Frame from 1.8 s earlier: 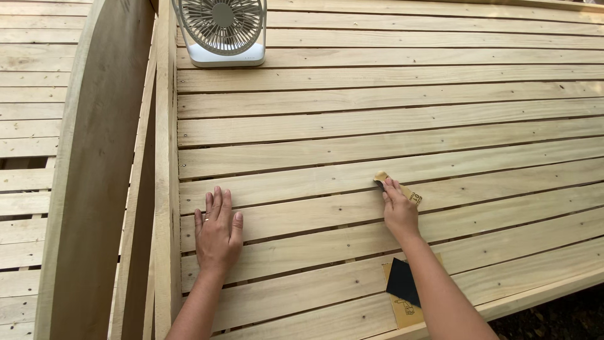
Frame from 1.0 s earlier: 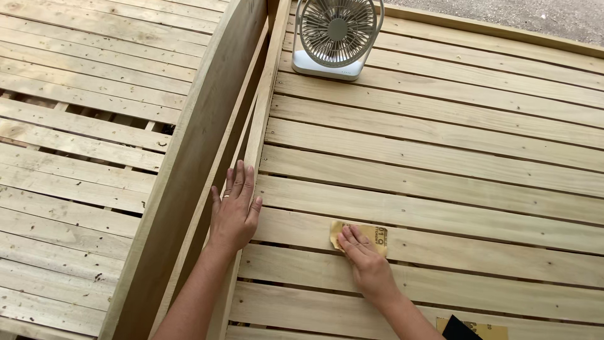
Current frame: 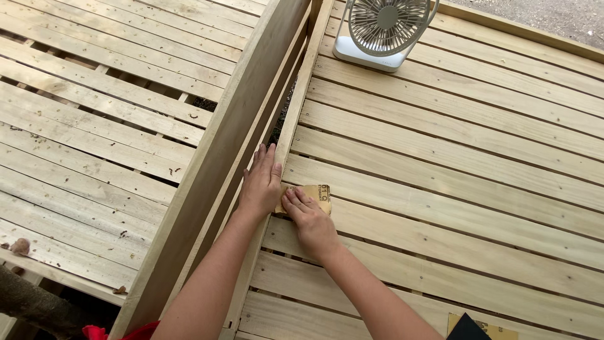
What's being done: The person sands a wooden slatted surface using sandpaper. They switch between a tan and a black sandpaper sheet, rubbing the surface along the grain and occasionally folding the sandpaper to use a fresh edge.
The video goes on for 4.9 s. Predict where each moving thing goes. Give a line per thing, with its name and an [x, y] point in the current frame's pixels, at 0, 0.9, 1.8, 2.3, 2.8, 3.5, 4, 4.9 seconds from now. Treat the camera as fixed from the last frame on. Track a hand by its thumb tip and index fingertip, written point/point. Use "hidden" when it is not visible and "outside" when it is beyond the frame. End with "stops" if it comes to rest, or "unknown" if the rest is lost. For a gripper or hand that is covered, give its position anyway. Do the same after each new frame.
small sandpaper piece, tan back and black grit: [304, 200] [311, 246] [305, 223] [311, 207] [357, 211] [335, 174] [326, 136] [324, 136]
left hand: [278, 164]/[271, 145] [265, 199]/[256, 182] [259, 195]/[260, 185] [259, 194]/[247, 176] [314, 218]/[308, 192] [301, 220]/[298, 194] [284, 134]/[273, 122] [290, 123]/[280, 116]
right hand: [297, 218]/[283, 200] [301, 251]/[283, 238] [306, 240]/[290, 226] [309, 224]/[296, 210] [345, 226]/[338, 209] [335, 187]/[321, 173] [325, 156]/[308, 145] [306, 146]/[311, 128]

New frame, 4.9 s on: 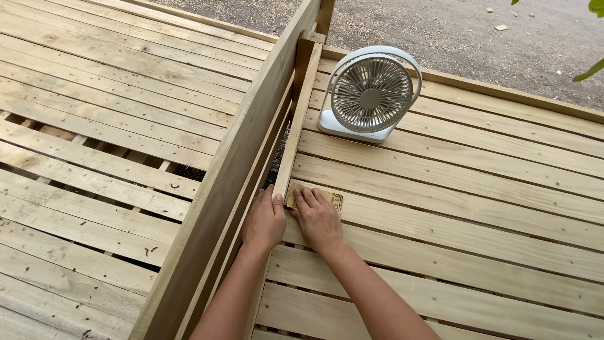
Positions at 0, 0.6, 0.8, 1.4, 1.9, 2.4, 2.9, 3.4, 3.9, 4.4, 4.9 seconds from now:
small sandpaper piece, tan back and black grit: [314, 200] [315, 200] [316, 191] [314, 207] [313, 191] [315, 206] [318, 183] [329, 172] [333, 192] [371, 203] [328, 177]
left hand: [277, 194]/[266, 184] [280, 193]/[262, 177] [278, 194]/[262, 178] [276, 194]/[260, 179] [275, 195]/[258, 181] [277, 195]/[259, 180] [276, 195]/[258, 178] [313, 206]/[302, 186] [311, 208]/[300, 186] [315, 203]/[316, 173] [309, 215]/[300, 193]
right hand: [295, 212]/[300, 192] [293, 201]/[296, 179] [293, 203]/[296, 185] [289, 210]/[289, 190] [293, 201]/[295, 180] [291, 208]/[292, 188] [298, 189]/[301, 172] [308, 174]/[308, 158] [313, 195]/[313, 178] [353, 205]/[355, 186] [306, 181]/[308, 163]

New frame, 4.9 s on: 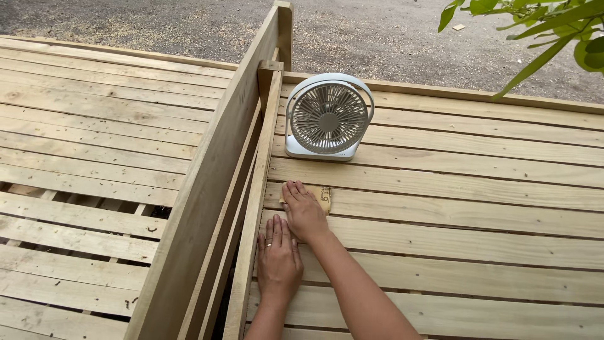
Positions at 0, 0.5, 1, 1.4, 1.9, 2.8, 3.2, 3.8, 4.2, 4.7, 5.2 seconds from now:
small sandpaper piece, tan back and black grit: [308, 197] [310, 197] [301, 208] [442, 240] [376, 204] [455, 236] [323, 208] [318, 213] [406, 221] [393, 234] [373, 230]
left hand: [292, 240]/[281, 219] [291, 237]/[279, 214] [283, 239]/[277, 216] [294, 229]/[285, 202] [288, 226]/[278, 204] [290, 224]/[278, 204] [287, 222]/[277, 202] [288, 221]/[277, 201] [290, 225]/[280, 205] [317, 222]/[308, 203] [321, 219]/[313, 199]
right hand: [286, 205]/[286, 186] [291, 209]/[287, 191] [280, 215]/[279, 198] [414, 222]/[424, 210] [357, 208]/[353, 191] [426, 218]/[431, 205] [305, 214]/[298, 199] [298, 220]/[293, 203] [380, 215]/[382, 200] [367, 233]/[369, 215] [345, 222]/[346, 204]

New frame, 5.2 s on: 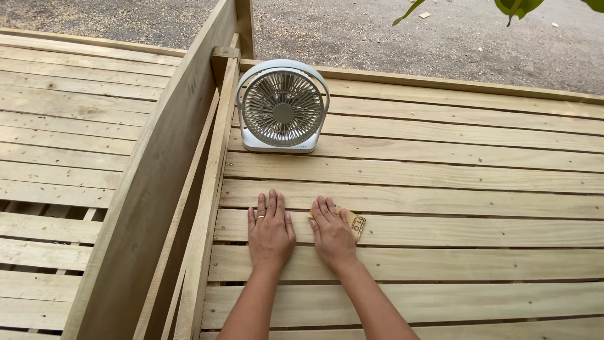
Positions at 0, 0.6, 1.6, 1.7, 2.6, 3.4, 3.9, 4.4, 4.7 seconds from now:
small sandpaper piece, tan back and black grit: [340, 221] [333, 202] [340, 206] [334, 199] [307, 210] [299, 189] [284, 190] [264, 193] [264, 195]
left hand: [287, 213]/[278, 193] [291, 213]/[281, 193] [295, 212]/[283, 192] [290, 214]/[281, 195] [274, 221]/[264, 197] [248, 216]/[234, 192] [240, 219]/[228, 194] stops
right hand: [312, 214]/[314, 196] [313, 209]/[312, 192] [319, 210]/[318, 195] [315, 206]/[315, 191] [282, 211]/[279, 195] [284, 201]/[277, 188] [264, 203]/[257, 190] [239, 203]/[235, 188] [236, 204]/[230, 183]

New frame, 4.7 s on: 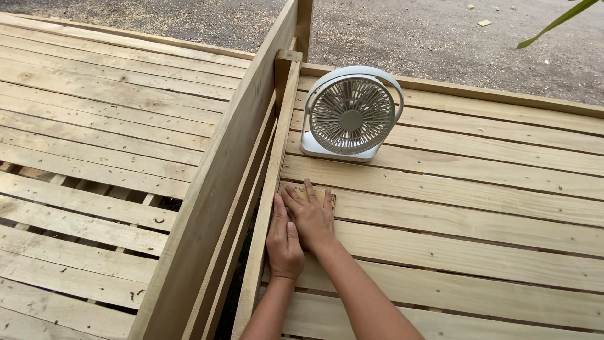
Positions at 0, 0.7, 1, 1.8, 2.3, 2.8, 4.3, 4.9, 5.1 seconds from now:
small sandpaper piece, tan back and black grit: [310, 199] [306, 202] [307, 203] [296, 176] [300, 155] [288, 206] [282, 159] [266, 154] [269, 155]
left hand: [287, 222]/[277, 197] [267, 225]/[249, 203] [252, 219]/[242, 203] [267, 222]/[255, 207] [261, 219]/[254, 206] [259, 214]/[246, 195] [279, 165]/[277, 149] [273, 150]/[274, 157] [274, 155]/[273, 155]
right hand: [282, 205]/[278, 184] [283, 213]/[279, 198] [285, 195]/[286, 188] [271, 174]/[274, 156] [275, 158]/[274, 151] [263, 215]/[259, 204] [313, 218]/[317, 207] stops

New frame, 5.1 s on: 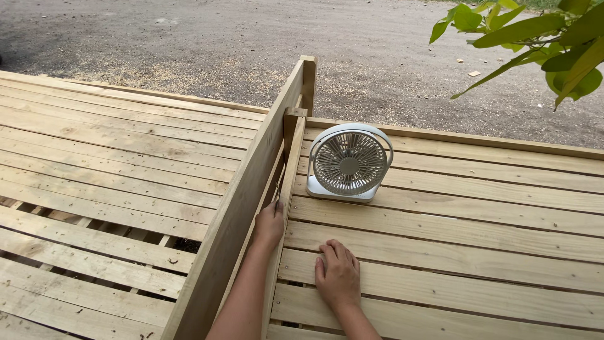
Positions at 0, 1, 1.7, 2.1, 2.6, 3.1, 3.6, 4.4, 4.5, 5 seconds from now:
small sandpaper piece, tan back and black grit: [277, 197] [285, 199] [289, 222] [290, 227] [287, 233] [305, 229] [292, 215] [291, 208] [290, 210] [305, 209]
left hand: [283, 197]/[282, 197] [282, 200]/[280, 185] [277, 235]/[281, 210] [286, 234]/[283, 210] [287, 238]/[287, 215] [286, 221]/[277, 224] [279, 225]/[281, 237] stops
right hand: [319, 259]/[322, 248] [318, 259]/[322, 247] [318, 257]/[321, 246] [318, 257]/[321, 246] [317, 259]/[320, 248] [317, 215]/[313, 213] [290, 221]/[289, 213] [294, 223]/[289, 216] [295, 221]/[290, 215] [317, 226]/[308, 218]

